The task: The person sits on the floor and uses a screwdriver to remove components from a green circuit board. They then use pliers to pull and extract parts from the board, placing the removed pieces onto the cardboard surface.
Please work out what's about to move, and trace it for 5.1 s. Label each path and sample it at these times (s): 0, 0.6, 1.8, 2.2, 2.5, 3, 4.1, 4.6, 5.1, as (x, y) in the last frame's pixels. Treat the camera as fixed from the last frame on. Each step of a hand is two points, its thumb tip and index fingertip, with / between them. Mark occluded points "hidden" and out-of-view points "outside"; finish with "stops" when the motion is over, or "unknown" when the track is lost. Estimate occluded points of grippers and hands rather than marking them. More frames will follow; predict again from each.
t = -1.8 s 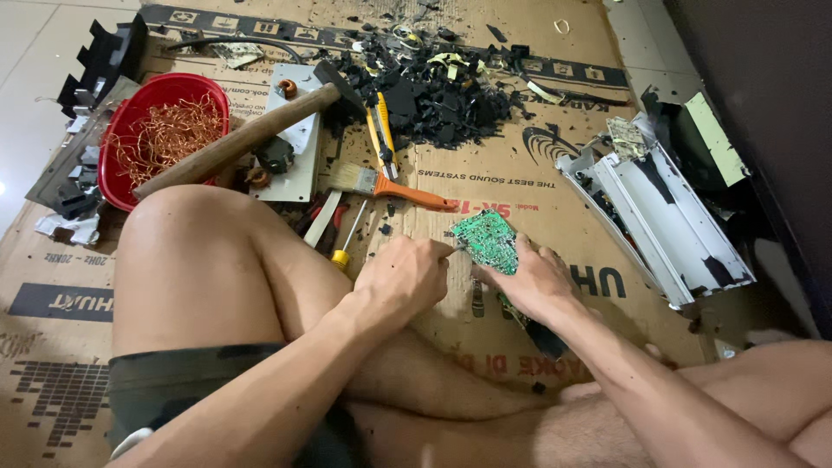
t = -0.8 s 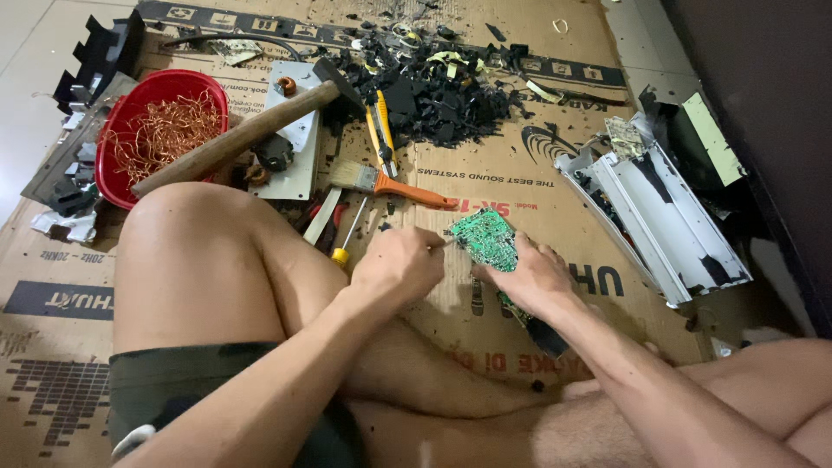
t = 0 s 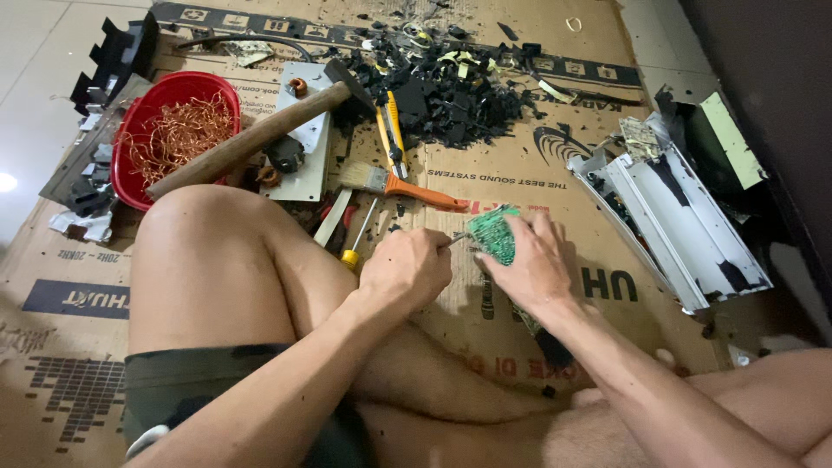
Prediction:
green and yellow circuit board: (507, 260) (491, 252) (501, 260) stops
left hand: (440, 254)/(448, 260) (438, 252)/(447, 261) (428, 269)/(435, 272) (432, 265)/(444, 271) (433, 273)/(442, 274) (434, 265)/(440, 271) (446, 261)/(449, 264) (435, 264)/(447, 270) (439, 261)/(444, 271)
right hand: (484, 257)/(507, 219) (475, 228)/(478, 234) (485, 269)/(506, 224) (482, 272)/(506, 226) (485, 272)/(506, 223) (491, 268)/(506, 223) (474, 269)/(505, 224) (482, 271)/(506, 226) (491, 274)/(504, 224)

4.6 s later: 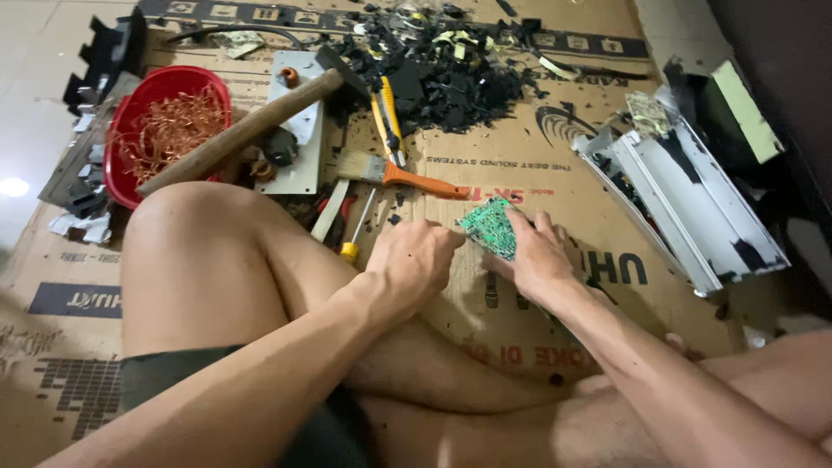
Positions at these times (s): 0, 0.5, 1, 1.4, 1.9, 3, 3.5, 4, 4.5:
green and yellow circuit board: (502, 247) (504, 245) (502, 246) (503, 247) (502, 246) (589, 257) (567, 264) (578, 271) (581, 274)
small screwdriver with amber handle: (462, 234) (465, 235) (459, 233) (462, 230) (454, 238) (452, 245) (454, 247) (458, 249) (437, 252)
yellow-handled screwdriver: (356, 233) (356, 233) (356, 233) (356, 233) (356, 233) (356, 233) (356, 233) (356, 233) (397, 230)
left hand: (435, 253)/(448, 260) (439, 250)/(444, 260) (433, 259)/(440, 264) (437, 244)/(447, 251) (438, 246)/(436, 259) (451, 253)/(449, 248) (450, 254)/(446, 248) (446, 258)/(442, 258) (380, 246)/(367, 244)
right hand: (484, 259)/(508, 212) (494, 261)/(506, 210) (492, 259)/(507, 212) (492, 253)/(509, 207) (485, 259)/(509, 212) (585, 208)/(580, 208) (607, 202)/(604, 218) (617, 205)/(624, 196) (624, 218)/(627, 225)

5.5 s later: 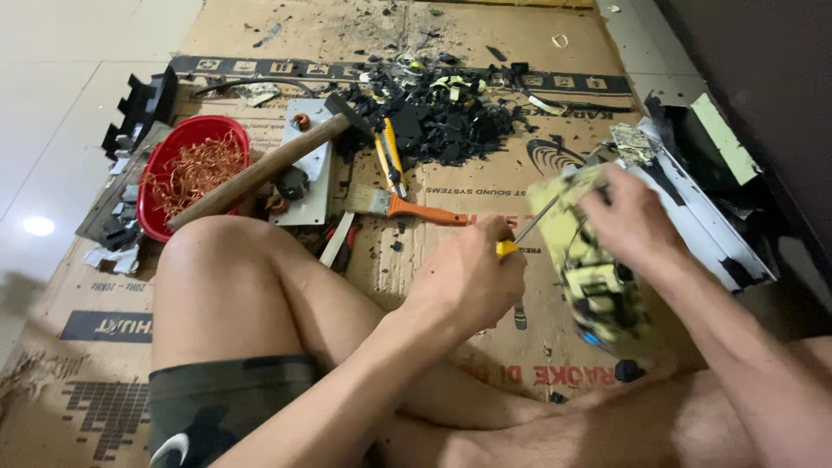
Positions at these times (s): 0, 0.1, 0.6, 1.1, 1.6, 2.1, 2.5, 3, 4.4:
green and yellow circuit board: (591, 260) (590, 285) (552, 303) (552, 306) (550, 307) stops
yellow-handled screwdriver: (512, 243) (491, 253) (464, 280) (467, 280) (480, 271) (470, 277) (468, 282) (464, 282) (467, 294)
left hand: (507, 257)/(507, 255) (495, 270)/(496, 256) (461, 291)/(474, 286) (462, 294)/(473, 306) (475, 303)/(478, 303) (462, 295)/(476, 293) (457, 305)/(469, 311) (456, 299)/(474, 300) (465, 313)/(471, 293)
right hand: (579, 192)/(580, 191) (555, 237)/(555, 229) (509, 271)/(512, 259) (508, 270)/(511, 253) (516, 261)/(517, 230) (514, 260)/(516, 242) (499, 268)/(505, 253) (500, 270)/(506, 257) (504, 293)/(530, 262)

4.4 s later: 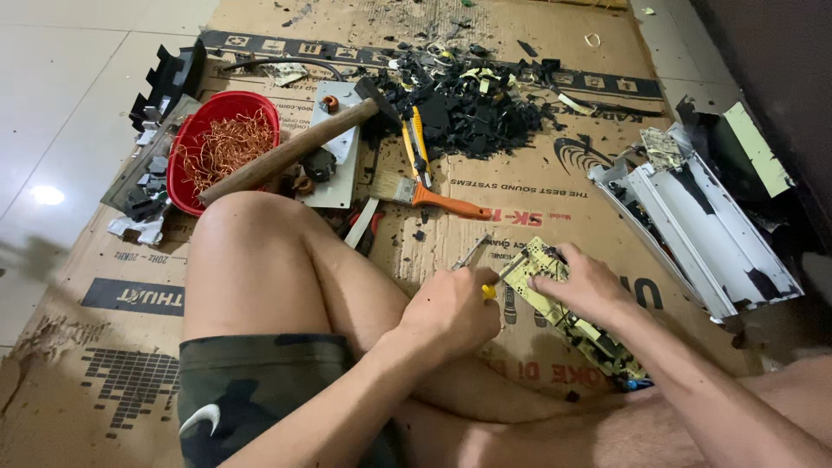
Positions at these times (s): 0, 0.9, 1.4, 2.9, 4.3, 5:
yellow-handled screwdriver: (494, 286) (510, 301) (518, 292) (516, 291) (519, 292) (519, 298)
left hand: (492, 305)/(496, 286) (504, 317)/(515, 304) (510, 303)/(525, 297) (506, 306)/(521, 299) (509, 315)/(522, 301) (511, 315)/(509, 308)
right hand: (528, 289)/(555, 260) (555, 301)/(581, 270) (550, 295)/(577, 266) (559, 259)/(561, 272) (561, 266)/(571, 274) (596, 359)/(623, 304)

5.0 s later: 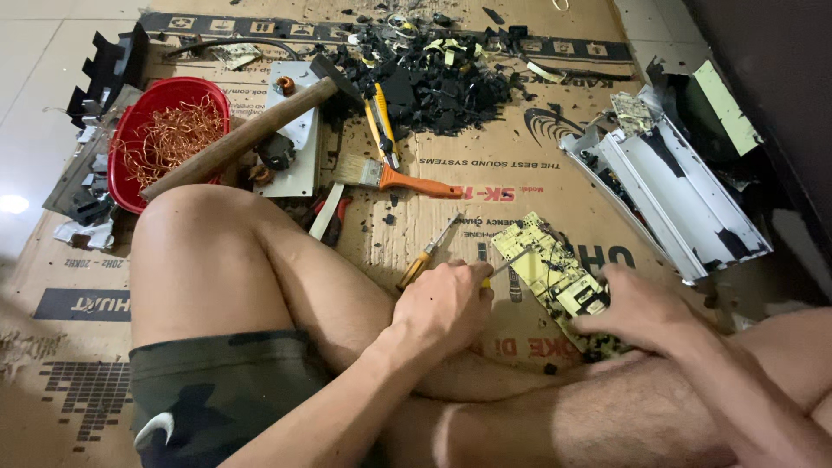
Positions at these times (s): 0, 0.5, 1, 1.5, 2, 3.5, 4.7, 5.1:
green and yellow circuit board: (559, 283) (539, 237) (542, 238) (542, 239) (542, 239) (542, 239) (542, 239) (562, 249)
yellow-handled screwdriver: (491, 276) (487, 273) (486, 275) (488, 278) (487, 278) (487, 277) (462, 248) (422, 199)
left hand: (483, 294)/(483, 287) (477, 292)/(480, 280) (476, 297)/(477, 287) (477, 297)/(478, 285) (465, 300)/(478, 279) (469, 303)/(474, 285) (466, 258)/(467, 242) (409, 239)/(400, 212)
right hand: (572, 331)/(598, 275) (543, 262)/(572, 261) (581, 250)/(579, 253) (577, 257)/(578, 269) (579, 264)/(573, 242) (576, 253)/(578, 247) (568, 238)/(584, 234) (539, 275)/(567, 240)

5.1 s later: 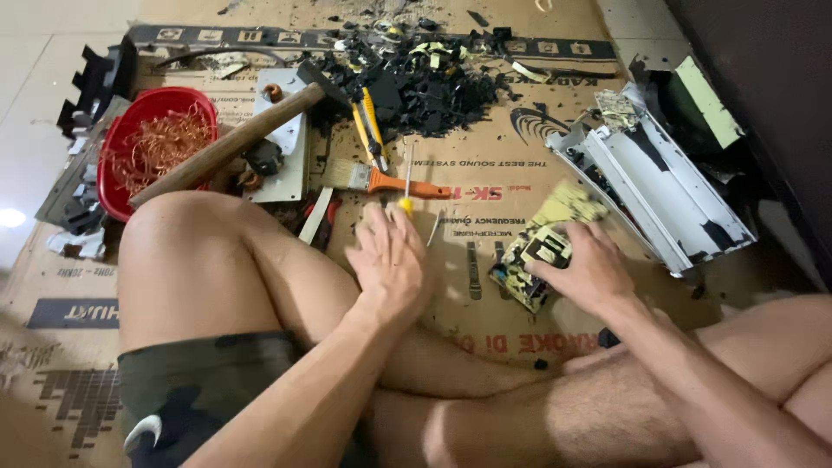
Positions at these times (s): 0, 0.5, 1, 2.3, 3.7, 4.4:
green and yellow circuit board: (549, 244) (538, 268) stops
small screwdriver with amber handle: (429, 239) hidden hidden (516, 294) hidden (517, 298)
yellow-handled screwdriver: (407, 199) (440, 212) stops
left hand: (397, 240)/(387, 214) (425, 270)/(415, 264) (475, 288)/(472, 292) (566, 311)/(565, 315) (465, 300)/(463, 294) (559, 309)/(535, 316)
right hand: (527, 271)/(553, 235) (527, 294)/(525, 245) (514, 293)/(526, 251) (530, 293)/(526, 256) (513, 302)/(525, 253) (521, 284)/(527, 244)

